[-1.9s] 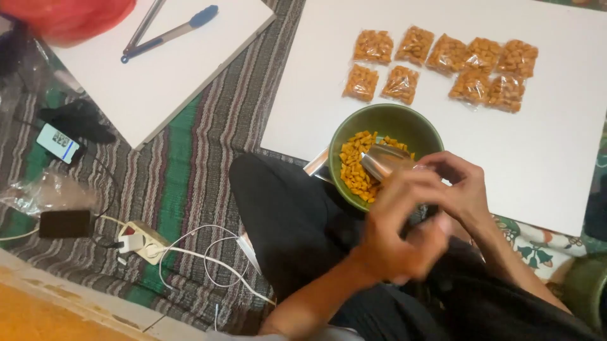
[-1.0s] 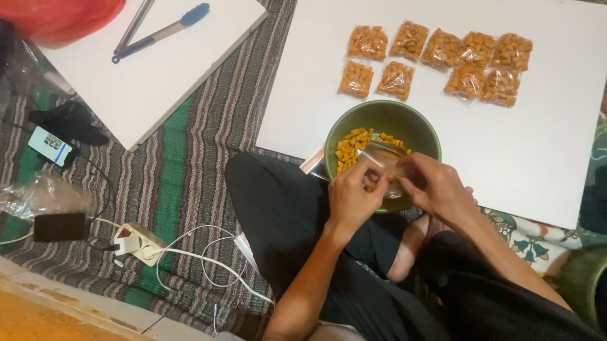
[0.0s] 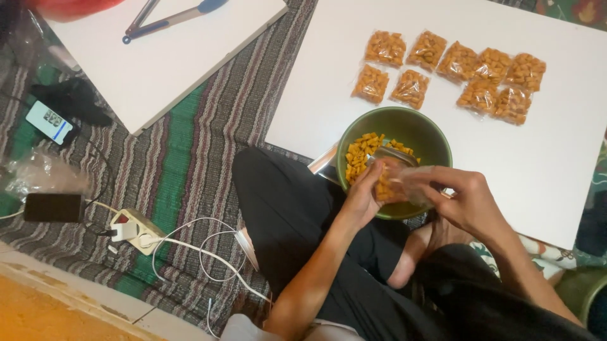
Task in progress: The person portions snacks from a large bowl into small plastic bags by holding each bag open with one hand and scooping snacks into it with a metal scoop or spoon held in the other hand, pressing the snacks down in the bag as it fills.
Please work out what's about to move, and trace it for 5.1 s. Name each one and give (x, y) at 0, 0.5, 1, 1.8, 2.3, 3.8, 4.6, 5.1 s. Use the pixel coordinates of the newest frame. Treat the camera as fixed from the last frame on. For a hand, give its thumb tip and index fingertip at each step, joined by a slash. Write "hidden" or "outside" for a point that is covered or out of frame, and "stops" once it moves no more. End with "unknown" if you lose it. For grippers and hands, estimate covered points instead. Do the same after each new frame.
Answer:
small clear plastic bag: (396, 184) (397, 179) (396, 184) (353, 162) (352, 162) (385, 185) (379, 186) (393, 186)
metal scoop: (395, 158) (395, 158) (395, 158) (400, 162) (393, 169) (451, 168) (449, 151) (393, 160)
left hand: (377, 163)/(392, 161) (371, 160)/(389, 159) (382, 180)/(385, 160) (336, 157)/(346, 148) (334, 157)/(344, 146) (380, 191)/(384, 164) (374, 189)/(385, 175) (384, 190)/(388, 169)
right hand: (420, 194)/(408, 177) (429, 179)/(428, 170) (417, 210)/(410, 173) (423, 163)/(433, 158) (418, 166)/(410, 151) (507, 146)/(491, 133) (491, 137)/(488, 123) (416, 181)/(405, 149)

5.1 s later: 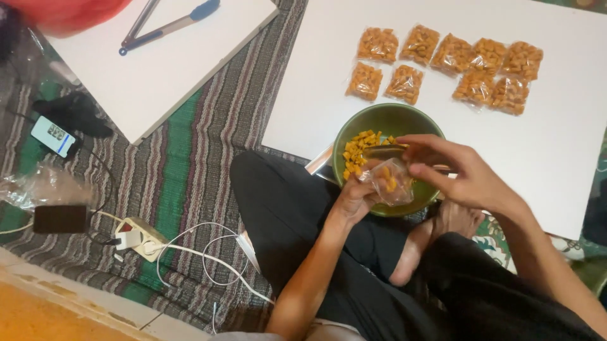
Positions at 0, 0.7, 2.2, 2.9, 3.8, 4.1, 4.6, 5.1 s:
left hand: (380, 186)/(383, 165) (377, 175)/(377, 155) (378, 176)/(376, 165) (371, 170)/(372, 160) (390, 184)/(382, 161) (379, 171)/(379, 161) (385, 179)/(377, 169) (373, 166)/(382, 160)
right hand: (410, 176)/(397, 143) (400, 196)/(410, 133) (403, 187)/(400, 159) (408, 177)/(412, 147) (418, 186)/(404, 176) (415, 185)/(405, 168) (418, 190)/(405, 185) (407, 193)/(404, 182)

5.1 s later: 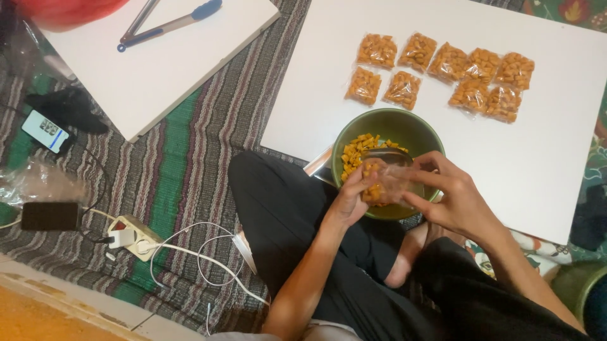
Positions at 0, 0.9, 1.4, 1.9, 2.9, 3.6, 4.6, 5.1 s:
small clear plastic bag: (385, 183) (384, 186) (371, 185) (345, 185) (349, 183) (352, 179) (359, 178) (378, 180)
metal scoop: (385, 157) (385, 157) (385, 157) (395, 162) (392, 174) (410, 167) (444, 167) (451, 168)
left hand: (373, 167)/(381, 162) (370, 165)/(377, 162) (353, 159)/(364, 160) (332, 160)/(345, 160) (332, 161)/(344, 158) (334, 163)/(343, 159) (338, 161)/(346, 156) (360, 167)/(364, 158)
right hand: (407, 195)/(404, 183) (404, 197)/(405, 185) (417, 170)/(421, 159) (429, 163)/(431, 148) (421, 173)/(412, 159) (442, 174)/(435, 155) (482, 176)/(477, 147) (489, 171)/(495, 122)

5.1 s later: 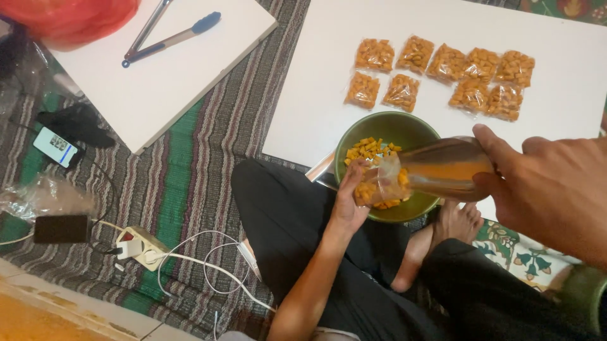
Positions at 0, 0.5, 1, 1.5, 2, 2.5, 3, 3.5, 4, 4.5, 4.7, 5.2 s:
small clear plastic bag: (377, 184) (369, 173) (379, 162) (416, 158) (426, 156) (417, 160) (398, 162) (401, 171) (401, 170) (391, 164) (356, 163) (333, 165)
metal scoop: (448, 170) (451, 154) (403, 170) (342, 168) (342, 168) (342, 168) (342, 168) (342, 168) (342, 168) (342, 168) (342, 168) (378, 150)
left hand: (359, 172)/(363, 163) (354, 172)/(363, 157) (362, 160)/(374, 150) (423, 181)/(420, 167) (414, 160)/(421, 151) (406, 165)/(404, 170) (382, 154)/(387, 156) (392, 164)/(390, 164) (388, 149)/(402, 149) (371, 145)/(383, 146) (336, 139)/(348, 140) (321, 145)/(334, 145)
right hand: (485, 171)/(489, 124) (479, 162)/(484, 127) (398, 199)/(403, 157) (418, 169)/(422, 161) (432, 166)/(427, 150) (429, 154)/(424, 152) (416, 157)/(428, 134) (413, 183)/(409, 173) (413, 190)/(417, 153) (420, 160)/(420, 145) (427, 159)/(447, 144) (427, 142)/(432, 136)

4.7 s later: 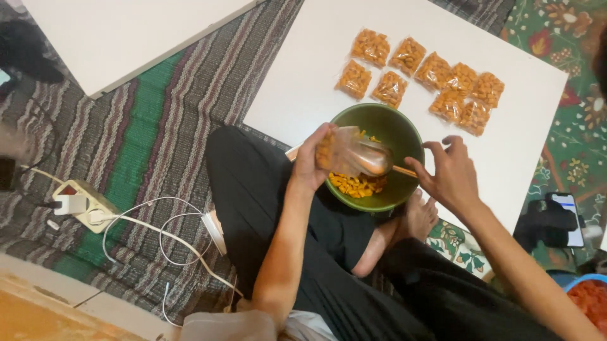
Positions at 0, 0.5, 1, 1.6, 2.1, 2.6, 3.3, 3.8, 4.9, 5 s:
small clear plastic bag: (340, 152) (315, 150) (316, 148) (338, 142) (354, 145) (355, 149) (353, 142) (373, 144) (378, 139) (373, 141)
metal scoop: (370, 159) (389, 141) (373, 161) (424, 143) (435, 132) (424, 133) (400, 148) hidden (366, 165) (366, 165)
left hand: (324, 124)/(334, 127) (305, 127)/(320, 130) (303, 127)/(322, 125) (326, 135)/(321, 124) (349, 145)/(340, 127) (349, 146)/(345, 128) (347, 148)/(342, 125) (364, 145)/(351, 137) (354, 144)/(359, 134) (355, 151)/(356, 142)
right hand: (407, 158)/(426, 147) (404, 142)/(409, 137) (386, 160)/(395, 154) (450, 138)/(459, 130) (461, 111)/(487, 111) (462, 102)/(486, 100) (417, 145)/(435, 142) (359, 170)/(370, 144) (386, 165)/(385, 146) (387, 170)/(385, 139)

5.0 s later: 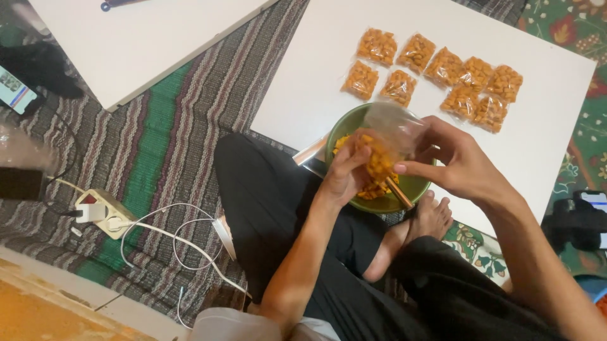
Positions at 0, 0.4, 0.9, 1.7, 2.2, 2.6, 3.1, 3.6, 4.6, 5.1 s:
small clear plastic bag: (386, 142) (367, 141) (378, 147) (377, 153) (378, 156) (378, 159) (379, 162) (381, 163) (372, 163) (340, 147)
metal scoop: (377, 170) (377, 170) (377, 170) (377, 170) (377, 170) (377, 170) (377, 170) (377, 170) (377, 170) (371, 158)
left hand: (368, 153)/(369, 144) (365, 154)/(364, 127) (386, 165)/(370, 120) (385, 166)/(373, 121) (380, 155)/(369, 120) (367, 147)/(366, 141) (360, 143)/(361, 137) (365, 143)/(365, 139) (362, 140)/(367, 138) (321, 130)/(329, 136)
right hand: (399, 172)/(398, 140) (390, 169)/(396, 139) (399, 151)/(402, 147) (400, 153)/(403, 146) (397, 157)/(400, 150) (397, 156)/(401, 149) (398, 158)/(395, 153) (406, 160)/(402, 145) (393, 166)/(389, 153) (387, 185)/(397, 159)

